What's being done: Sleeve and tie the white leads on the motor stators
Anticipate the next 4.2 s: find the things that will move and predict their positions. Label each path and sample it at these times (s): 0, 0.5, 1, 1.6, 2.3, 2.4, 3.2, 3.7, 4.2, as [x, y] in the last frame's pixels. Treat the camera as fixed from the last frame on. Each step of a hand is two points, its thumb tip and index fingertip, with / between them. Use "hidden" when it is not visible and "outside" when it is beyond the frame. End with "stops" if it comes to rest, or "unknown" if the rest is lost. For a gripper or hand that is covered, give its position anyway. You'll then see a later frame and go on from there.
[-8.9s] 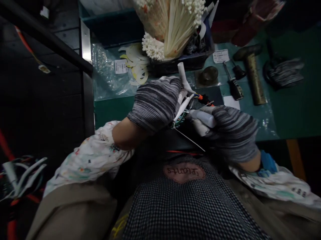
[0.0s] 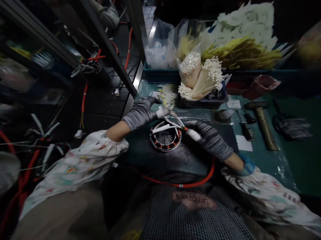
left hand: [168, 111]/[161, 103] [187, 127]/[189, 108] [181, 127]/[187, 117] [187, 133]/[191, 116] [191, 144]/[197, 139] [192, 143]/[199, 132] [175, 148]/[174, 127] [169, 108]/[163, 107] unknown
right hand: [188, 131]/[184, 125] [187, 132]/[182, 130] [183, 127]/[181, 120] [187, 154]/[193, 136] [200, 164]/[191, 154] [201, 162]/[190, 158] [196, 139]/[191, 128] [174, 147]/[169, 138] [192, 137]/[186, 130]

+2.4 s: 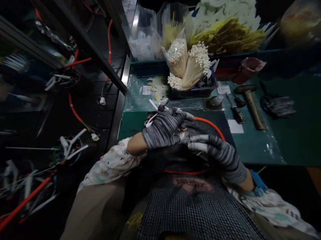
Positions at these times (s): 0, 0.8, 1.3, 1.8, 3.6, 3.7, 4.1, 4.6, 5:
motor stator with orange cable and white leads: [160, 128] [157, 125] [157, 126] [157, 128] [158, 141] [159, 140] [161, 140] [169, 140] [168, 140]
left hand: [186, 132]/[192, 120] [169, 137]/[166, 118] [162, 101]/[155, 101] unknown
right hand: [196, 148]/[185, 146] [189, 126]/[183, 117] [169, 137]/[162, 129] [185, 125]/[178, 120] [163, 153]/[157, 156] [163, 153]/[157, 155] [166, 157]/[160, 155] [176, 154]/[175, 128] [172, 152]/[168, 134]

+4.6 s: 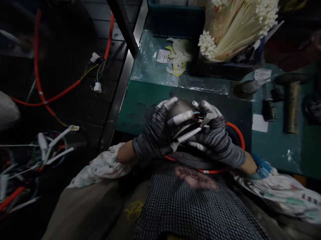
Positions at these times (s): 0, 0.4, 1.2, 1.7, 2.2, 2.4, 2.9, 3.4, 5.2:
motor stator with orange cable and white leads: [183, 121] [181, 121] [195, 117] [184, 102] [183, 100] [180, 99] [183, 102] stops
white cable tie: hidden hidden hidden hidden hidden hidden [254, 106] hidden [188, 117]
left hand: [183, 145]/[194, 115] [188, 148]/[176, 110] [194, 135]/[207, 103] [184, 119]/[191, 78] [180, 117]/[181, 112] [172, 116]/[182, 109] [181, 121]/[183, 113] [186, 119]/[183, 112] [187, 116]/[183, 116]
right hand: [186, 138]/[194, 108] [181, 136]/[183, 113] [198, 127]/[195, 115] [192, 113]/[182, 109] [239, 58]/[251, 40] [245, 44]/[262, 36] [320, 37]/[318, 39] unknown

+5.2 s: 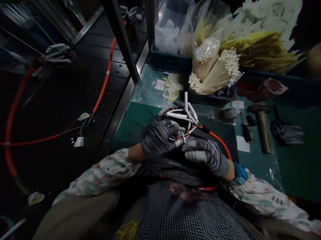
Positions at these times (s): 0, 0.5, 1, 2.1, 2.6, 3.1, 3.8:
white cable tie: [183, 137] hidden hidden [197, 117] stops
white cable tie: hidden hidden hidden [193, 142] [188, 147] [184, 151] [179, 143]
left hand: [181, 136]/[178, 136] [172, 136]/[178, 134] [161, 131]/[167, 132] [175, 138]/[172, 136] [178, 143]/[172, 136] stops
right hand: [182, 149]/[179, 150] [187, 116]/[190, 100] [177, 119]/[173, 107] [222, 127]/[228, 128] unknown

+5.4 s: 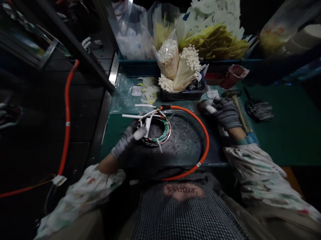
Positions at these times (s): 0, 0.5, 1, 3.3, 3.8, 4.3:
motor stator with orange cable and white leads: [156, 129] [155, 126] [156, 146] [177, 131] [166, 135] [165, 134]
small translucent glue bottle: [207, 104] [187, 138] [174, 163] [206, 103] stops
white cable tie: [171, 113] [174, 134] [178, 165] [200, 141] [188, 146] [187, 147]
white cable tie: [160, 145] [154, 142] [164, 179] [185, 162] [172, 165] [173, 165]
spare grey knit glove: [260, 111] [260, 111] [260, 111] [260, 111] [241, 117] [223, 124]
left hand: [148, 129]/[151, 119] [155, 120]/[155, 112] [155, 160]/[165, 148] [178, 124]/[187, 116] [161, 132]/[165, 121] [158, 133]/[162, 124]
right hand: [205, 105]/[211, 103] [186, 142]/[186, 137] [172, 166]/[168, 157] [220, 105]/[222, 94] unknown

